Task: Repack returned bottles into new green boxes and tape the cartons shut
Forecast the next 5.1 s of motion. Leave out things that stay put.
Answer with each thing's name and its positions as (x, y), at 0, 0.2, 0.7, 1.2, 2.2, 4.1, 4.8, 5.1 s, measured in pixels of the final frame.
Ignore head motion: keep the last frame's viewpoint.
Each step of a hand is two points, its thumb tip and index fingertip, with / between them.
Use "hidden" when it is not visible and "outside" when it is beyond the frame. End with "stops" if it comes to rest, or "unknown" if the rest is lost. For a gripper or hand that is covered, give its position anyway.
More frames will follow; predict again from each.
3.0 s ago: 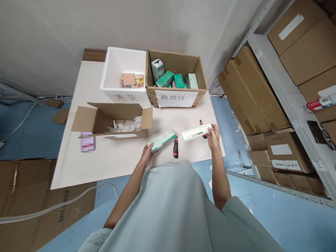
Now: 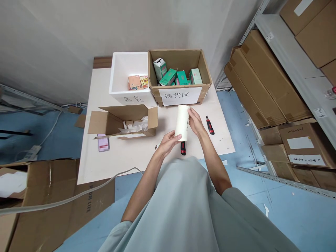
white cylindrical bottle: (182, 123) (179, 123) (188, 127) (195, 128) (190, 125) hidden hidden hidden
green and white product box: hidden hidden (172, 138) (170, 140) (169, 141) (191, 66) (188, 77) (188, 77)
left hand: (182, 135)/(183, 131) (181, 135)/(175, 127) (175, 146)/(164, 132) (169, 150)/(163, 141) (166, 152)/(162, 141) unknown

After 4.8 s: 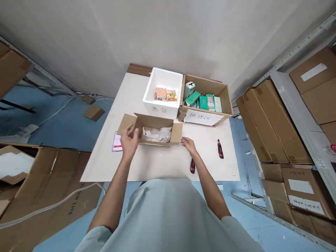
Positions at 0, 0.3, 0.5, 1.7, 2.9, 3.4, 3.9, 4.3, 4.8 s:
open carton with white packing paper: (153, 132) (155, 131) (157, 133) (205, 210) stops
left hand: (138, 129)/(133, 125) (115, 126)/(123, 128) unknown
right hand: (181, 138)/(181, 139) (172, 136)/(172, 138) (170, 139)/(169, 141) outside (60, 199)/(74, 191) outside unknown

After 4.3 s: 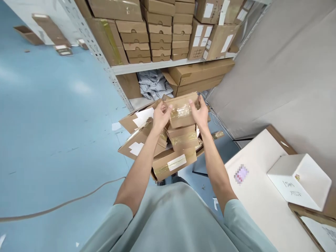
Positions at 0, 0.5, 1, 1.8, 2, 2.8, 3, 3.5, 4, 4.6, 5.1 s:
taped carton with yellowish label: (183, 110) (251, 136) (279, 202) (266, 215) stops
taped carton with white labels: (184, 139) (184, 139) (184, 139) (184, 139) (184, 139) (187, 131) (198, 130) (248, 168) (255, 200) (265, 212) (265, 212)
long taped carton with white labels: (138, 144) (138, 144) (138, 144) (138, 144) (138, 144) (138, 144) (138, 144) (138, 144) (138, 144) (138, 144) (146, 143)
left hand: (173, 104)/(169, 100) (233, 143)/(221, 124) (275, 215)/(264, 192) (228, 165)/(223, 154) (206, 153)/(201, 144) unknown
right hand: (189, 99)/(198, 91) (259, 135)/(276, 119) (292, 198)/(295, 192) (241, 177)/(238, 169) (222, 165)/(220, 158) (198, 131)/(200, 127) (209, 132)/(212, 127) (260, 179)/(263, 173) (265, 225)/(262, 215) (228, 177)/(225, 173) (159, 147)/(159, 140)

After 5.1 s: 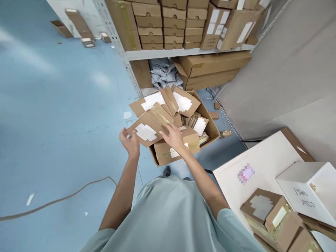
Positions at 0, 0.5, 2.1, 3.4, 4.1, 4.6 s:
taped carton with yellowish label: (304, 243) (304, 243) (304, 243) outside outside outside
taped carton with white labels: (269, 216) (269, 216) (269, 216) (303, 243) outside outside
long taped carton with white labels: (150, 127) (150, 129) (271, 205) (285, 210) (287, 217) (295, 226)
left hand: (137, 129)/(128, 128) (121, 119)/(125, 121) (278, 193)/(278, 185) (299, 225)/(287, 204) (285, 222)/(288, 209) (305, 229)/(309, 207)
right hand: (161, 131)/(162, 125) (168, 127)/(173, 118) (259, 221)/(262, 215) outside (289, 242)/(276, 244) (284, 232)/(277, 235)

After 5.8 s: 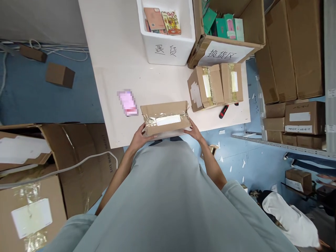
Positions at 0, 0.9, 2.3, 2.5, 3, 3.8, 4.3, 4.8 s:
long taped carton with white labels: (166, 119) (167, 116) (170, 109) (174, 111) (176, 116) (150, 121) (146, 122) (165, 125)
right hand: (181, 130)/(185, 117) (191, 114)/(186, 114) (189, 110)/(188, 106) (195, 115)/(192, 113) (196, 118)/(194, 121) (152, 131)/(150, 125) (130, 133)/(139, 132) (183, 119)/(185, 121)

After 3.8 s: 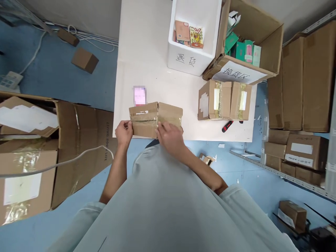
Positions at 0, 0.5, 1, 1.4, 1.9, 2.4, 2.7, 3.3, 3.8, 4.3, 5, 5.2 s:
taped carton with yellowish label: (241, 101) (241, 101) (241, 101) (241, 101) (241, 101) (241, 100) (251, 97) stops
taped carton with white labels: (215, 100) (215, 100) (215, 100) (215, 100) (215, 100) (215, 99) (226, 94) stops
long taped carton with white labels: (156, 120) (152, 120) (169, 127) (174, 128) (176, 123) (172, 121) stops
red and black utility knife: (227, 126) (227, 126) (227, 126) (227, 126) (227, 126) (227, 126) (227, 126) (230, 124) (217, 131) (186, 120) (159, 122) (159, 122)
left hand: (131, 122)/(131, 123) (129, 123)/(129, 122) (149, 130)/(146, 130) (153, 127)/(152, 128) (174, 113)/(170, 104) (207, 110)/(206, 106) (216, 103)/(215, 100) (205, 112)/(202, 107) (157, 118)/(153, 112) (154, 122)/(152, 119) (154, 125)/(157, 119) (153, 125)/(156, 119)
right hand: (156, 130)/(156, 124) (136, 128)/(144, 128) (187, 125)/(188, 128) (193, 131)/(192, 132) (212, 120)/(210, 119) (230, 114)/(237, 111) (238, 109)/(244, 108) (225, 123)/(231, 124) (215, 128)/(216, 128) (186, 122)/(187, 119) (163, 125)/(165, 122) (165, 125)/(164, 123)

